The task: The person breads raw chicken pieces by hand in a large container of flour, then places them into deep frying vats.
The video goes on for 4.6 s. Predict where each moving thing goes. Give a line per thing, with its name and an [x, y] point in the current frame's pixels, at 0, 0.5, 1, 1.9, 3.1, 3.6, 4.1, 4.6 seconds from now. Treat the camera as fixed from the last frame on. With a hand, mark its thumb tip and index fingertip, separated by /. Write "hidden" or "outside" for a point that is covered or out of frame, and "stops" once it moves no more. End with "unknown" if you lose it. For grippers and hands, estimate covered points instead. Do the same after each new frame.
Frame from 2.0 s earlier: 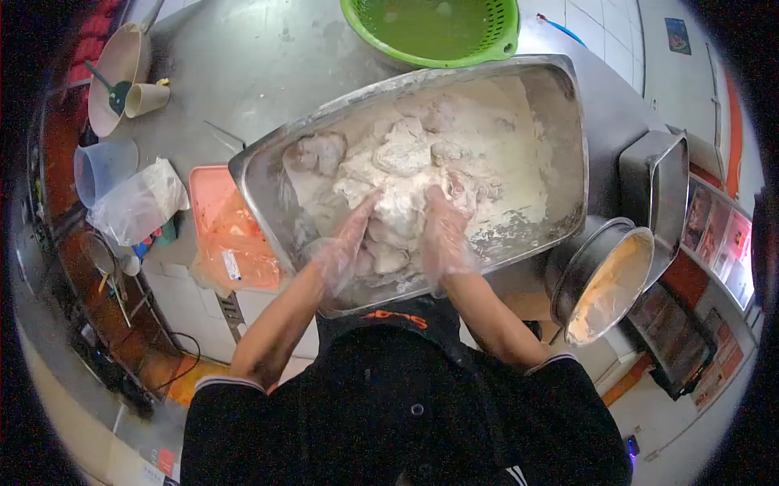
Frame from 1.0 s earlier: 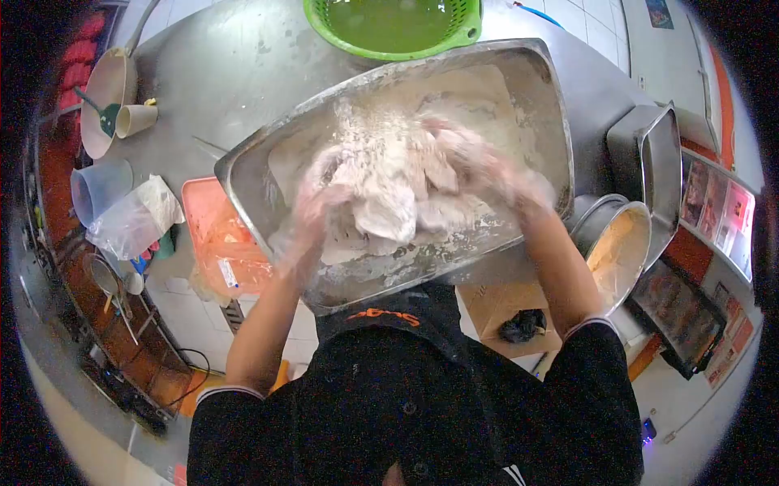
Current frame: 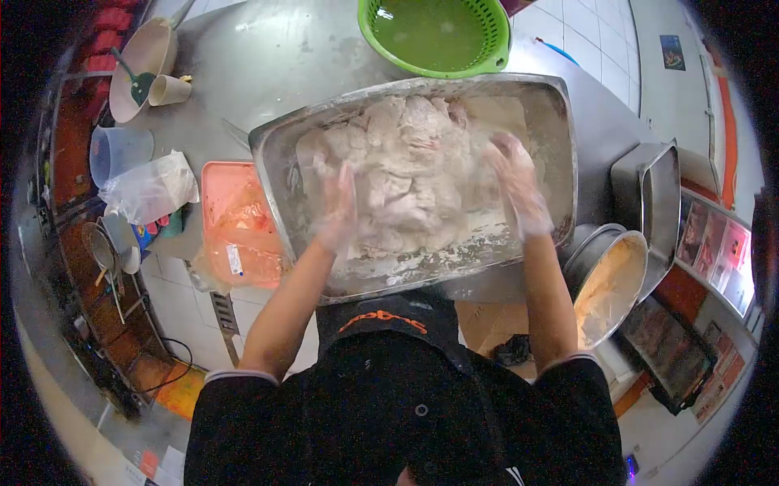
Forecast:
larger batch of raw chicken pieces: [408, 168] [423, 153] [409, 180] [409, 174] [403, 191] [421, 191] [407, 191] [397, 197]
left hand: [355, 182]/[349, 155] [369, 136]/[372, 125] [368, 194]/[381, 199] [370, 247]/[356, 218] [401, 244]/[396, 225] [374, 181]/[368, 154] [356, 154]/[345, 137] [336, 164]/[344, 143]
right hand: [479, 155]/[483, 132] [459, 122]/[434, 121] [450, 205]/[456, 191] [469, 205]/[492, 189] [406, 274]/[414, 222] [475, 212]/[460, 193] [424, 58]/[426, 38] [446, 194]/[442, 176]

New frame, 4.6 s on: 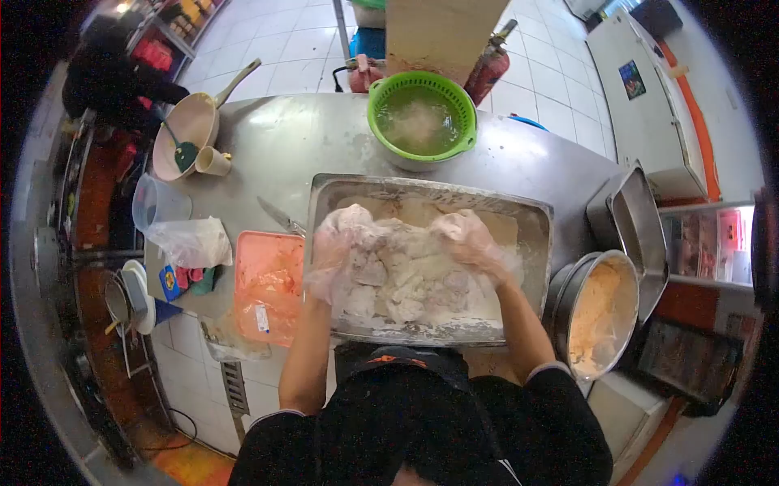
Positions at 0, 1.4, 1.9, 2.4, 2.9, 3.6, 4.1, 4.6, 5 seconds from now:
larger batch of raw chicken pieces: [404, 258] [394, 252] [418, 254] hidden hidden [418, 118] stops
left hand: [357, 227]/[362, 213] [391, 241]/[382, 225] [417, 242]/[410, 231] [385, 225]/[366, 210] [382, 289]/[372, 274] [380, 265]/[362, 250] [402, 267]/[402, 250] [406, 300]/[390, 274] [424, 316]/[406, 292]
right hand: [441, 249]/[437, 236] [416, 266]/[416, 239] [425, 248]/[435, 214] [454, 205]/[455, 204] [436, 133]/[440, 127] [458, 246]/[466, 240] [401, 285]/[399, 239] [435, 136]/[438, 112] [432, 134]/[432, 128]

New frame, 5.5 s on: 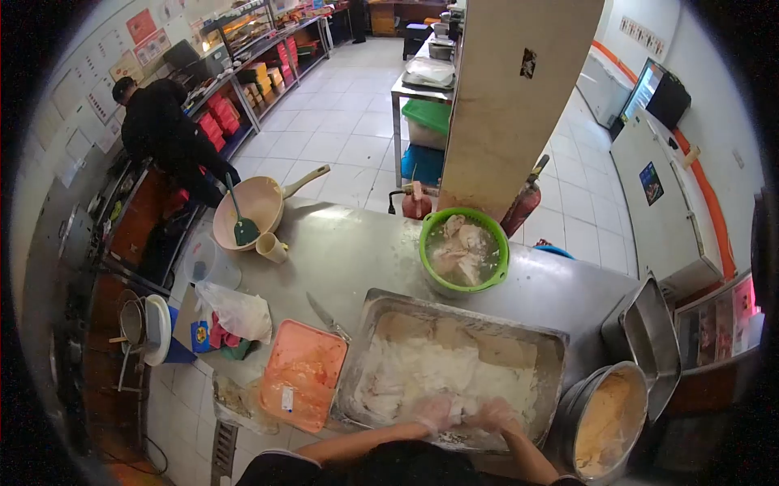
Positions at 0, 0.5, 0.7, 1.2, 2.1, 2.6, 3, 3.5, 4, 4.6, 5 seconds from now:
left hand: [452, 420]/[446, 406] [461, 398]/[461, 385] [451, 398]/[445, 380] [400, 391]/[393, 367] [405, 395]/[398, 396] [455, 407]/[456, 396] [418, 392]/[408, 373] [416, 383]/[401, 367] [440, 339]/[418, 322] [404, 410]/[405, 402] [424, 242]/[418, 238]
right hand: [466, 419]/[483, 407] [456, 399]/[466, 371] [471, 400]/[470, 390] [486, 233]/[484, 222] [450, 420]/[466, 418] [445, 403]/[445, 394] [484, 317]/[479, 316] [463, 269]/[465, 261] [472, 362]/[483, 361] [463, 423]/[460, 417] [456, 282]/[460, 274]

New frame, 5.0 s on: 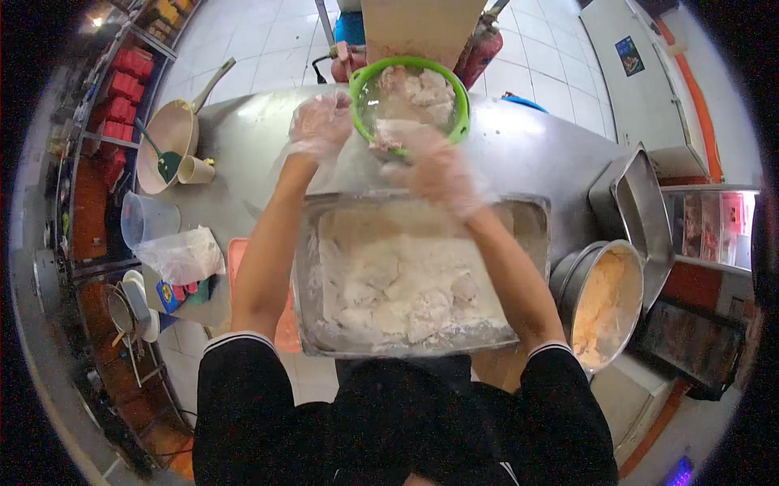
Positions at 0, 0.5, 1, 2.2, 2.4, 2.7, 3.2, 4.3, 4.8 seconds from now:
green plastic colander: [409, 106] [408, 102] [404, 108] [414, 111] [416, 111] [417, 111] [412, 111] [415, 91] [508, 190]
larger batch of raw chicken pieces: [413, 98] [413, 98] [410, 104] [410, 110] [412, 116] [408, 107] [416, 107] [414, 95] [501, 241]
left hand: [350, 106]/[344, 103] [350, 86]/[341, 86] [338, 87]/[331, 81] [363, 78]/[357, 74] [359, 74]/[355, 72] [363, 76]/[351, 54] [365, 76]/[357, 75] [357, 73]/[354, 73] [435, 223]/[443, 214]
right hand: [400, 147]/[403, 137] [382, 131]/[385, 123] [428, 89]/[435, 87] [407, 87]/[414, 89] [395, 81]/[401, 81] [433, 109]/[433, 105] [456, 119]/[474, 135] [480, 102]/[485, 105] [569, 222]/[572, 222]

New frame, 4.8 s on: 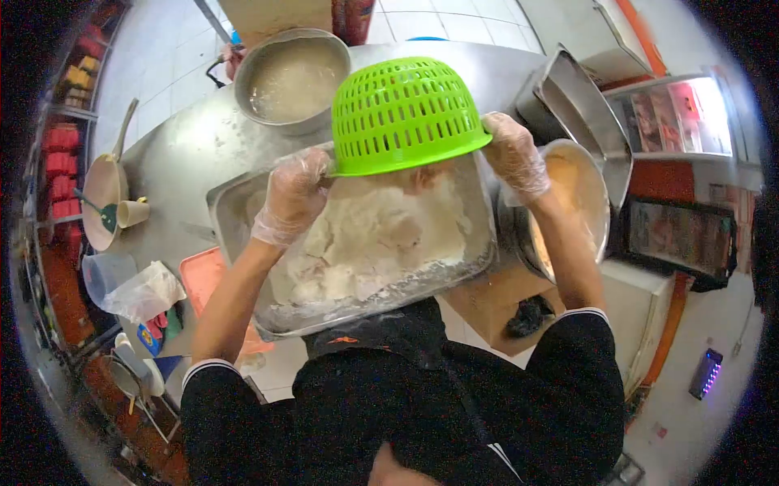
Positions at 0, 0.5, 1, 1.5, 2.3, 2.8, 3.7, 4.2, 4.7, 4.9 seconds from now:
green plastic colander: [407, 119] [290, 59] [288, 81] stops
larger batch of raw chicken pieces: [421, 174] [399, 201] stops
smaller batch of raw chicken pieces: [355, 249] [355, 249] [335, 268] [316, 264] [319, 237] hidden hidden hidden hidden hidden
left hand: [327, 173]/[328, 160] [239, 63]/[234, 66] [374, 282]/[352, 272] [363, 283]/[346, 266] [308, 196]/[300, 181] [318, 249]/[306, 239] [322, 258]/[313, 247] [321, 248]/[320, 237] [319, 295]/[298, 277] [323, 298]/[305, 283]
right hand: [480, 128]/[483, 127] [367, 65]/[383, 60] [421, 263]/[420, 260] [407, 205]/[411, 198] [371, 279]/[371, 275] [265, 73]/[281, 71] [358, 256]/[348, 243] [333, 250]/[322, 219] [272, 63]/[267, 58] [281, 83]/[272, 70]

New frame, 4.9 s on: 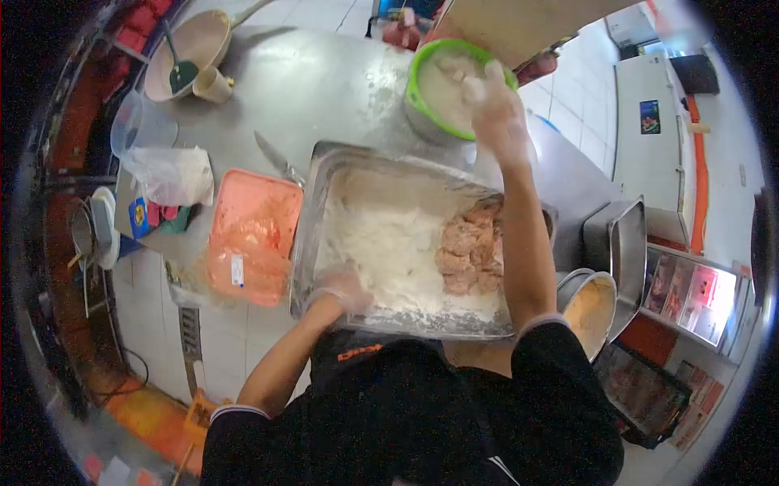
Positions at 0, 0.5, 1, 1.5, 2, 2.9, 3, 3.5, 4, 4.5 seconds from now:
left hand: [365, 293]/[351, 269] [353, 264]/[343, 255] [360, 262]/[360, 256] [397, 278]/[398, 273] [430, 288]/[433, 272] [390, 261]/[386, 242] [381, 257]/[377, 230] [400, 282]/[406, 258] [416, 102]/[403, 95] [417, 94]/[405, 91]
right hand: [476, 98]/[476, 80] [396, 289]/[399, 277] [394, 289]/[399, 259] [416, 284]/[414, 272] [510, 140]/[499, 138] [414, 279]/[420, 255] [430, 267]/[436, 242] [476, 78]/[469, 65] [432, 91]/[434, 88] [467, 88]/[466, 83]

